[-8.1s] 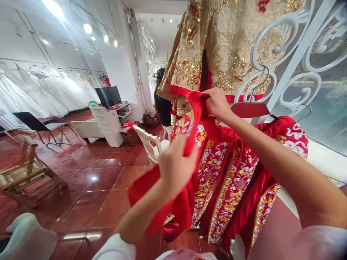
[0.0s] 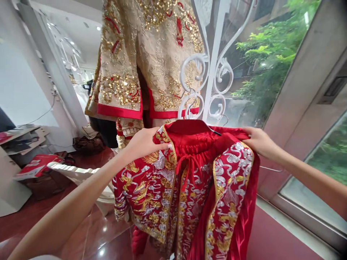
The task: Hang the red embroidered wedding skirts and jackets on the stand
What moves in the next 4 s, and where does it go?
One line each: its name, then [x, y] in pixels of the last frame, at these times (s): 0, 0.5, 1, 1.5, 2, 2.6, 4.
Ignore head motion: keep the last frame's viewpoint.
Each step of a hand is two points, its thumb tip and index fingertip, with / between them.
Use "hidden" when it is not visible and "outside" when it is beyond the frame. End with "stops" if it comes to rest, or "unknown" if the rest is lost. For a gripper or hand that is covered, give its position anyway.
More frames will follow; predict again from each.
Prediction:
red embroidered wedding jacket: [165, 184] [169, 191] [175, 197] [201, 196] [204, 189] [202, 199] [172, 181]
left hand: [172, 143]/[166, 133] [167, 140]/[162, 140] unknown

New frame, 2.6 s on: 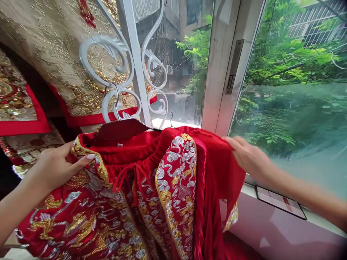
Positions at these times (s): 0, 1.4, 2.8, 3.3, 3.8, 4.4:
red embroidered wedding jacket: [149, 206] [107, 204] [154, 202] [150, 205] [144, 208] [129, 199]
right hand: [233, 150]/[220, 144] [174, 174]/[163, 156] [168, 135]/[162, 137] [158, 137]/[146, 129] [155, 138]/[147, 130] [155, 172]/[162, 173]

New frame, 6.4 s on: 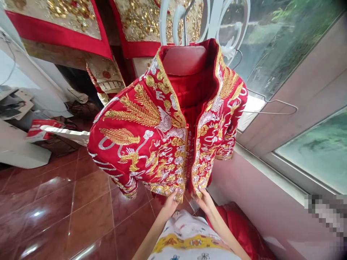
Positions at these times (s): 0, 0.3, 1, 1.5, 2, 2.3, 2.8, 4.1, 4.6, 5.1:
left hand: [178, 190]/[179, 187] [181, 192]/[183, 190] [186, 193]/[187, 193] [185, 190]/[185, 191] unknown
right hand: [198, 188]/[197, 186] [194, 190]/[193, 185] [192, 193]/[193, 191] [191, 192]/[192, 190] [191, 191]/[192, 190] [191, 192]/[192, 191] [190, 193]/[191, 191] [184, 189]/[183, 189] [185, 198]/[186, 207] [184, 192]/[186, 198]

